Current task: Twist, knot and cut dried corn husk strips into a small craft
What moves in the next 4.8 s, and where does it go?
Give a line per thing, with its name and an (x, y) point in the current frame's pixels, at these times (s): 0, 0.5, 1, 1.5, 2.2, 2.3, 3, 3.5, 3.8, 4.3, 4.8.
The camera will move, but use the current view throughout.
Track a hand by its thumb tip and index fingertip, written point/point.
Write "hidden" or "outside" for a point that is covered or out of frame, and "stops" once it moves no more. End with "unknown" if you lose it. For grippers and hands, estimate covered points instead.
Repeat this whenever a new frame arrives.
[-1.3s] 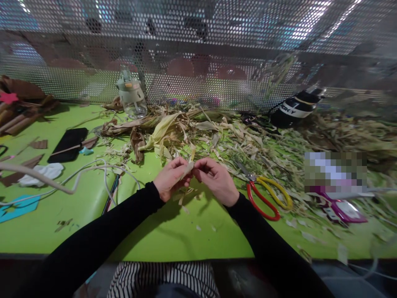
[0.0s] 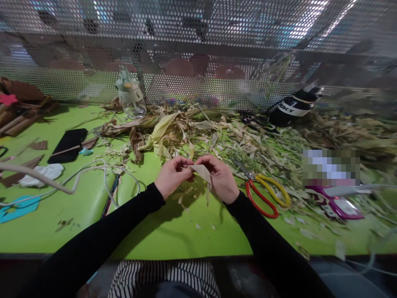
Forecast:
red and yellow scissors: (258, 187) (258, 187) (261, 188) (289, 172) (227, 183) (227, 184) (222, 187) (229, 187) (253, 174) (257, 178) (257, 178)
twisted corn husk strip: (194, 168) (194, 161) (194, 162) (192, 161) (198, 155) (198, 157) (196, 162) (198, 164) (203, 165) (193, 163) (192, 167)
left hand: (196, 168)/(193, 165) (193, 160)/(188, 161) (194, 163)/(189, 163) (189, 159)/(185, 159) (195, 155)/(192, 155) (194, 153)/(192, 154) (198, 163)/(195, 164) (200, 163)/(195, 163) (204, 165)/(199, 163) (198, 166)/(190, 162) (202, 169)/(189, 167)
right hand: (194, 170)/(197, 166) (223, 162)/(219, 166) (262, 194)/(264, 185) (290, 180)/(295, 167) (215, 191)/(225, 185) (216, 193)/(225, 186) (211, 193)/(220, 189) (221, 186)/(231, 192) (252, 175)/(255, 171) (194, 164)/(193, 166) (192, 166)/(190, 168)

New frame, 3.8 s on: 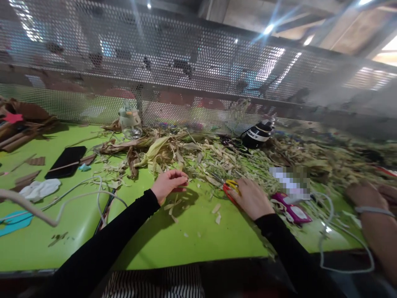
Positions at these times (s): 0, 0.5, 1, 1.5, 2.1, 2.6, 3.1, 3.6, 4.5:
twisted corn husk strip: (188, 178) (180, 177) (180, 180) (182, 179) (186, 178) (185, 178) (186, 178) (184, 179) (187, 178)
left hand: (189, 178)/(186, 177) (184, 179)/(178, 176) (188, 182)/(177, 180) (186, 177)/(179, 176) (187, 181)/(185, 177) stops
right hand: (227, 187)/(230, 184) (182, 178)/(181, 180) (179, 179)/(178, 182) (184, 181)/(183, 179) (187, 178)/(187, 177) (185, 180)/(185, 178) (188, 177)/(187, 179) (185, 180)/(184, 181) (188, 178)/(188, 180)

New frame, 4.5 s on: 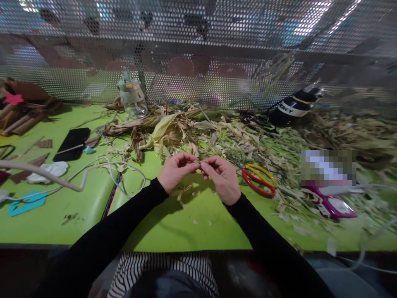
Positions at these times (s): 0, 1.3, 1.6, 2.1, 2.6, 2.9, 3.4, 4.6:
red and yellow scissors: (253, 176) (292, 176) (237, 184) (226, 183) (255, 177) (265, 181) stops
twisted corn husk strip: (200, 164) (193, 159) (194, 158) (193, 157) (197, 160) (197, 162) (195, 158) (197, 163)
knotted corn husk piece: (185, 192) (185, 192) (185, 192) (185, 192) (185, 192) (185, 192) (185, 192) (194, 194)
left hand: (201, 165)/(196, 161) (195, 160)/(187, 153) (196, 159)/(189, 153) (198, 161)/(188, 154) (198, 160)/(194, 153) (199, 162)/(194, 161) (195, 159)/(191, 157) (188, 193)/(194, 187)
right hand: (200, 164)/(200, 166) (276, 182)/(281, 164) (227, 194)/(233, 176) (219, 191)/(229, 182) (250, 180)/(257, 179) (214, 173)/(211, 162) (195, 159)/(194, 159) (198, 163)/(197, 165)

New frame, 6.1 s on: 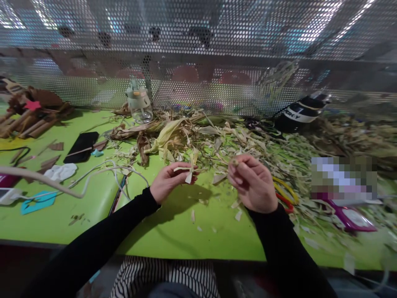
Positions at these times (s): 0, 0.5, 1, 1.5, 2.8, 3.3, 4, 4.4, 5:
twisted corn husk strip: (234, 163) (200, 173) (198, 174) (193, 175) (195, 180) (196, 191) (190, 178) (191, 182) (197, 179)
knotted corn husk piece: (189, 172) (190, 171) (189, 175) (190, 178) (190, 182) (190, 190) (187, 178) (187, 180) (193, 177)
left hand: (190, 172)/(192, 167) (194, 171)/(193, 167) (198, 177)/(198, 177) (195, 171)/(191, 175) (197, 185)/(192, 183) (197, 195)/(195, 194) (194, 184)/(193, 173) (195, 183)/(190, 176) (181, 161)/(181, 155)
right hand: (233, 164)/(228, 165) (205, 173)/(202, 175) (201, 174)/(201, 179) (200, 178)/(195, 173) (202, 181)/(195, 169) (199, 189)/(197, 190) (195, 177)/(195, 181) (195, 179)/(195, 184) (203, 180)/(201, 183)

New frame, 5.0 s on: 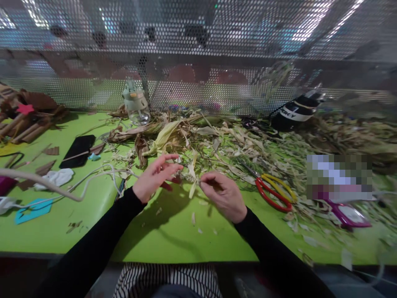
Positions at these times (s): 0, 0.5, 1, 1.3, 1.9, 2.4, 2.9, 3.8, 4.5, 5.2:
twisted corn husk strip: (197, 181) (196, 183) (192, 178) (189, 175) (196, 179) (194, 180) (194, 177) (183, 173) (162, 162) (171, 164)
knotted corn husk piece: (192, 180) (191, 181) (190, 179) (187, 176) (203, 178) (201, 177) (200, 174) (188, 170) (168, 161) (174, 169)
thin corn husk strip: hidden hidden hidden hidden hidden hidden hidden hidden (240, 188) (266, 149)
left hand: (180, 164)/(180, 158) (200, 187)/(200, 183) (196, 180)/(196, 185) (191, 174)/(190, 175) (197, 182)/(195, 184) (194, 179)/(189, 183) (192, 180)/(192, 183) (185, 169)/(183, 173) (162, 153)/(161, 155) (170, 158)/(169, 159)
right hand: (203, 182)/(201, 185) (200, 185)/(197, 187) (197, 183)/(194, 182) (194, 185)/(187, 177) (195, 181)/(195, 181) (196, 182)/(192, 172) (197, 177)/(196, 179) (222, 159)/(223, 156) (240, 190)/(242, 191) (267, 140)/(273, 143)

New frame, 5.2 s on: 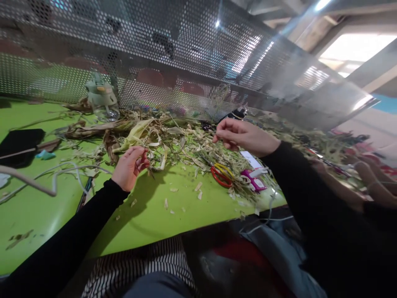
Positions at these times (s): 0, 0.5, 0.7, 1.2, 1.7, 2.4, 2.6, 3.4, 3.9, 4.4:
twisted corn husk strip: (146, 155) (180, 145) (160, 150) (184, 152) hidden hidden hidden (176, 160) (172, 163) (172, 167)
knotted corn husk piece: (150, 159) (182, 148) (160, 155) (186, 155) hidden hidden hidden (178, 160) (174, 161) (175, 163)
thin corn husk strip: (215, 139) (188, 135) (203, 143) (188, 147) (194, 159) (184, 160) (195, 179) (176, 169) (177, 165) (182, 162)
left hand: (146, 149)/(144, 151) (179, 143)/(177, 146) (160, 144)/(158, 145) (183, 150)/(181, 153) (191, 177)/(194, 175) (180, 158)/(181, 161) (190, 193)/(192, 195) (177, 161)/(177, 165) (170, 158)/(168, 164) (175, 172)/(172, 170)
right hand: (215, 133)/(218, 135) (188, 139)/(194, 141) (201, 142)/(206, 145) (191, 146)/(193, 147) (198, 156)/(203, 157) (188, 167)/(186, 168) (196, 176)/(196, 177) (180, 170)/(180, 177) (177, 163)/(178, 165) (178, 163)/(176, 164)

